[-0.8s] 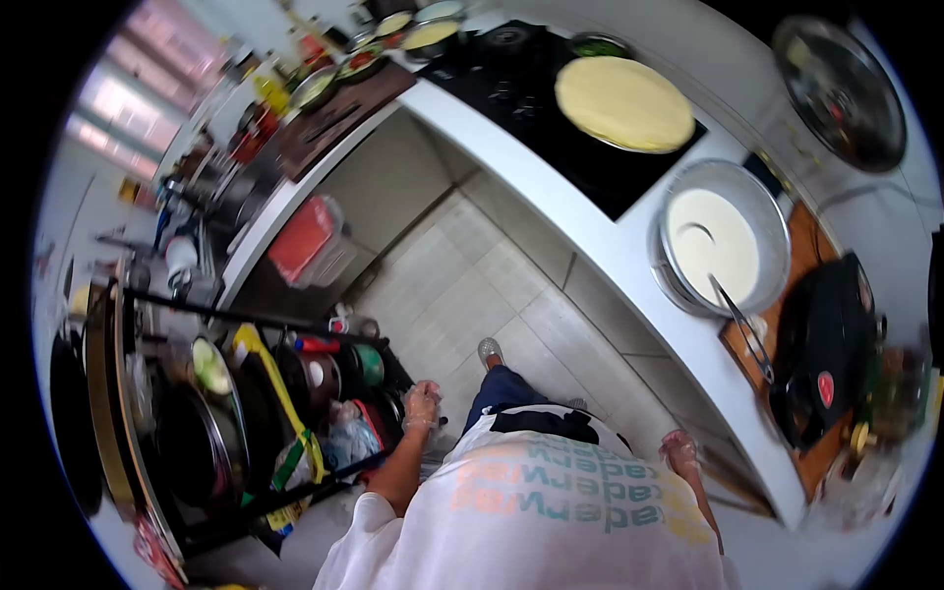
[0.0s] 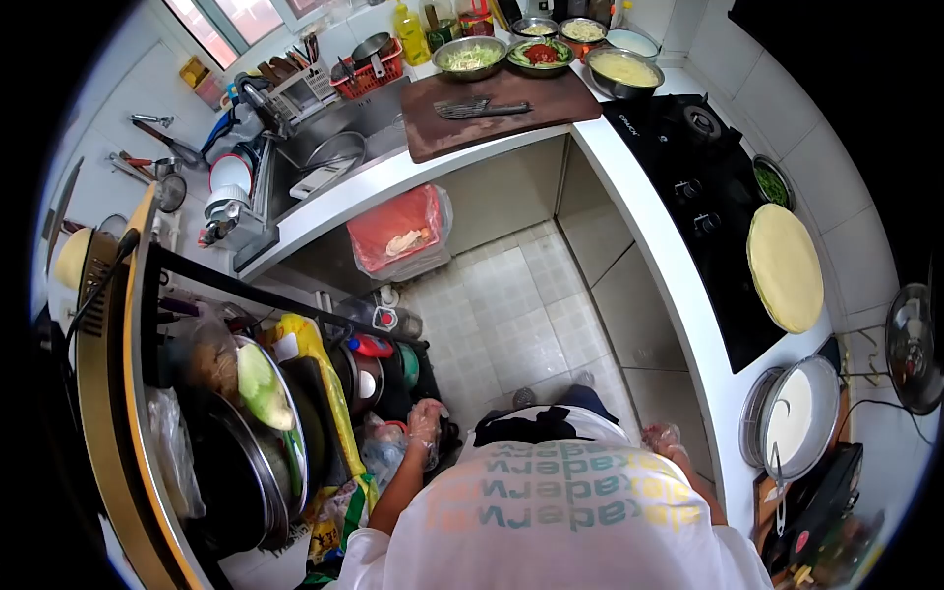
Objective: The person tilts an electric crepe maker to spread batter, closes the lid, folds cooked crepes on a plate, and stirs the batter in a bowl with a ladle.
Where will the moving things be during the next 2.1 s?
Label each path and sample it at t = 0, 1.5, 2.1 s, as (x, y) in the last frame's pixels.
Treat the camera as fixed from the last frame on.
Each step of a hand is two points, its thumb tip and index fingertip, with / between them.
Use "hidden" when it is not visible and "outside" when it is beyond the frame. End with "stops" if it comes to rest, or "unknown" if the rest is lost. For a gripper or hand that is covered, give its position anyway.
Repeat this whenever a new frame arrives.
left hand: (435, 405)/(438, 406) (422, 175)/(422, 169) (450, 108)/(451, 93)
right hand: (644, 434)/(643, 432) (559, 121)/(553, 114) (484, 108)/(481, 105)

